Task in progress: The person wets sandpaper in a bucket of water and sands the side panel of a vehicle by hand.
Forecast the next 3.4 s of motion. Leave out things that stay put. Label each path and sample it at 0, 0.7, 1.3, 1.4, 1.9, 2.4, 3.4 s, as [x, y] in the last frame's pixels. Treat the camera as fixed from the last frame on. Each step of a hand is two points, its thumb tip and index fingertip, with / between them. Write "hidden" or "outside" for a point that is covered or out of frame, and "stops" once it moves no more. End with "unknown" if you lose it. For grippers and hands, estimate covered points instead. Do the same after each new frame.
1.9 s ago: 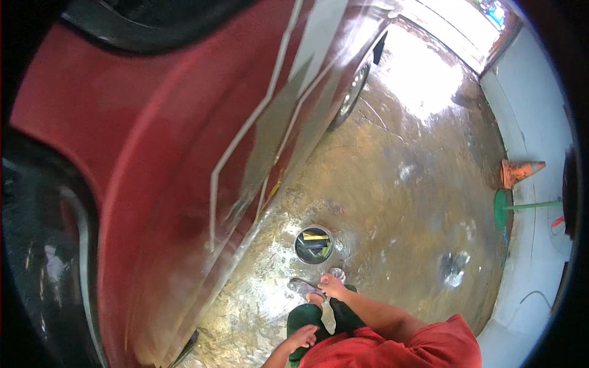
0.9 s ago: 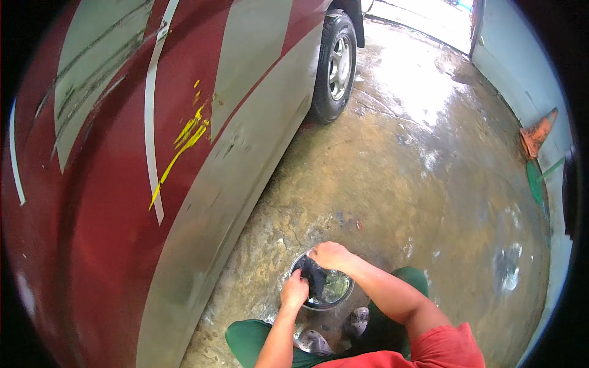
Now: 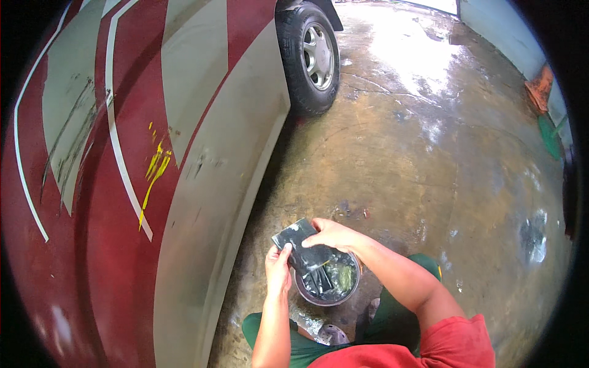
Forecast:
yellow sanding block wrapped in black sandpaper: [302, 246] [321, 273] [209, 204] [224, 173] [223, 170] [221, 175] [205, 244]
left hand: [289, 244]/[291, 238] [306, 267]/[294, 262] [312, 266]/[305, 265] [315, 265]/[309, 263] [316, 264]/[310, 261] [309, 263]/[303, 259] [315, 259]/[311, 260]
right hand: [303, 242]/[303, 235] [331, 261]/[324, 255] [204, 212]/[193, 181] [218, 190]/[209, 157] [221, 192]/[212, 158] [218, 193]/[211, 160] [196, 255]/[183, 230]

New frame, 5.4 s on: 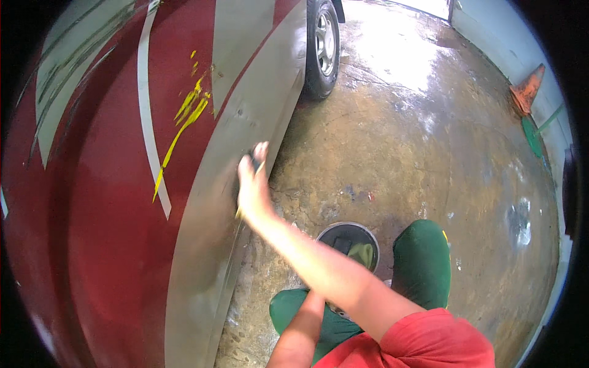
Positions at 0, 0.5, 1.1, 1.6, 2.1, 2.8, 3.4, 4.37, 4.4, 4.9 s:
yellow sanding block wrapped in black sandpaper: [251, 173] [263, 166] [261, 95] [255, 92] [220, 101] [229, 77] [200, 57] [180, 79] [195, 47] outside
left hand: [329, 256]/[317, 248] [321, 258]/[309, 252] [316, 253]/[304, 250] [314, 251]/[303, 249] [322, 247]/[309, 246] [327, 242]/[313, 240] stops
right hand: [248, 159]/[272, 142] [251, 170]/[268, 142] [243, 79]/[269, 64] [214, 100]/[240, 67] [205, 113]/[228, 68] [222, 83]/[233, 44] [179, 73]/[203, 25] [164, 82]/[172, 26] [174, 49]/[188, 4] outside

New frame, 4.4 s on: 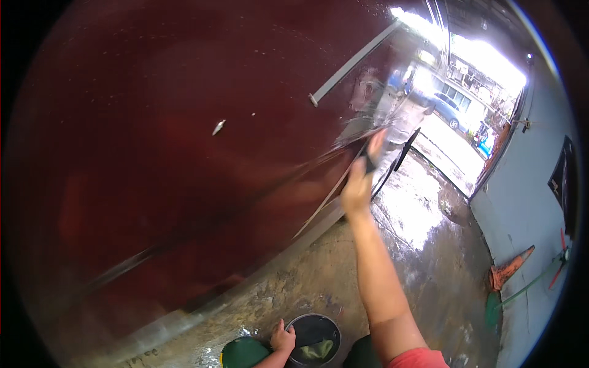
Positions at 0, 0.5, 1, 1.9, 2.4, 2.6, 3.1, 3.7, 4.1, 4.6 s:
yellow sanding block wrapped in black sandpaper: [370, 160] [395, 135] [404, 133] [335, 195] [306, 236] [313, 223] [331, 210] [338, 203] [325, 215] [332, 216]
left hand: [293, 325]/[281, 318] [295, 325]/[283, 317] [295, 324]/[284, 317] [289, 325]/[278, 318] [289, 328]/[278, 321] [288, 325]/[276, 319] [287, 330]/[275, 322] [285, 325]/[274, 318] [284, 324]/[272, 317] [284, 323]/[269, 314]
right hand: [366, 153]/[383, 131] [394, 127]/[394, 120] [397, 125]/[398, 122] [309, 209]/[343, 172] [279, 239]/[318, 206] [288, 229]/[325, 198] [288, 222]/[330, 194] [321, 200]/[351, 182] [311, 214]/[339, 190] [324, 225]/[339, 205]

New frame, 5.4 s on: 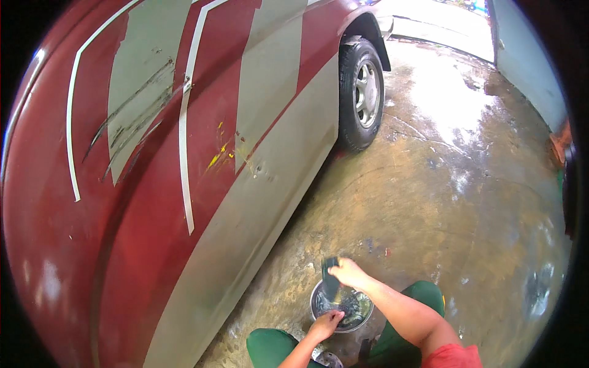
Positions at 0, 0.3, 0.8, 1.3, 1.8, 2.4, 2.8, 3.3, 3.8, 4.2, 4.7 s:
yellow sanding block wrapped in black sandpaper: [330, 279] [311, 262] [227, 185] [213, 176] [189, 197] [210, 170] [214, 182] [215, 177] [208, 145] [203, 139] [195, 158]
left hand: [343, 310]/[340, 307] [310, 259]/[311, 255] [235, 199]/[240, 156] [239, 192]/[232, 153] [214, 205]/[215, 168] [225, 185]/[235, 150] [233, 196]/[234, 161] [230, 185]/[232, 148] [236, 158]/[227, 123] [226, 151]/[220, 114] [217, 163]/[218, 127]
right hand: [331, 269]/[332, 268] [322, 259]/[320, 254] [321, 270]/[330, 263] [318, 272]/[329, 267] [323, 273]/[334, 266] [323, 269]/[334, 263] [323, 270]/[334, 262] [322, 271]/[333, 258] stops

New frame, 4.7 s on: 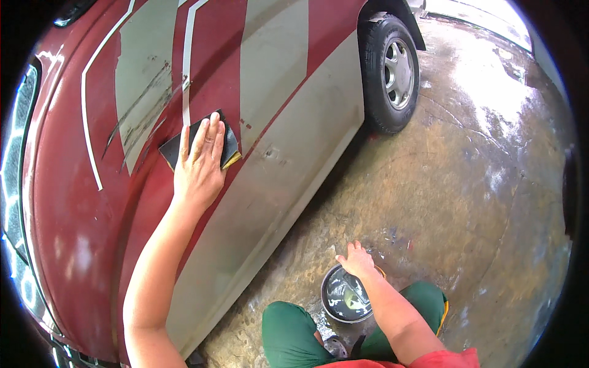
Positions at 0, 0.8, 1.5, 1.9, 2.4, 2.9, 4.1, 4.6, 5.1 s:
yellow sanding block wrapped in black sandpaper: [201, 146] [207, 115] [187, 144] [187, 145] [176, 168] [186, 163] [189, 223] [214, 207] [230, 170]
left hand: [223, 150]/[221, 116] [233, 120]/[218, 87] [218, 138]/[203, 105] [216, 143]/[203, 110] [202, 175]/[190, 141] [210, 174]/[197, 139] [213, 222]/[204, 194] [239, 211]/[230, 179] [253, 181]/[242, 143]

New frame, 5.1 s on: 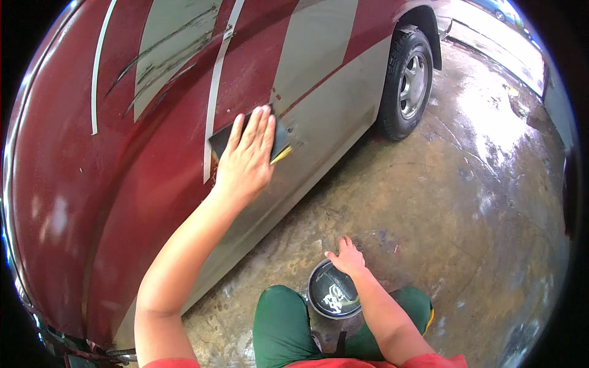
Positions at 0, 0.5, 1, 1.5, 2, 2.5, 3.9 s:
yellow sanding block wrapped in black sandpaper: [250, 141] [259, 143] [266, 148] [334, 279] [344, 281] [356, 285] [278, 179]
left hand: [271, 158]/[271, 115] [282, 161]/[273, 120] [286, 164]/[281, 126] [347, 289]/[341, 277] [338, 284]/[337, 279] [346, 268]/[350, 263] [329, 269]/[320, 255]
right hand: [328, 253]/[343, 236] [329, 255]/[343, 237] [329, 253]/[342, 235] [342, 270]/[342, 271] [340, 283]/[338, 272] [350, 278]/[357, 261] [246, 187]/[274, 163]

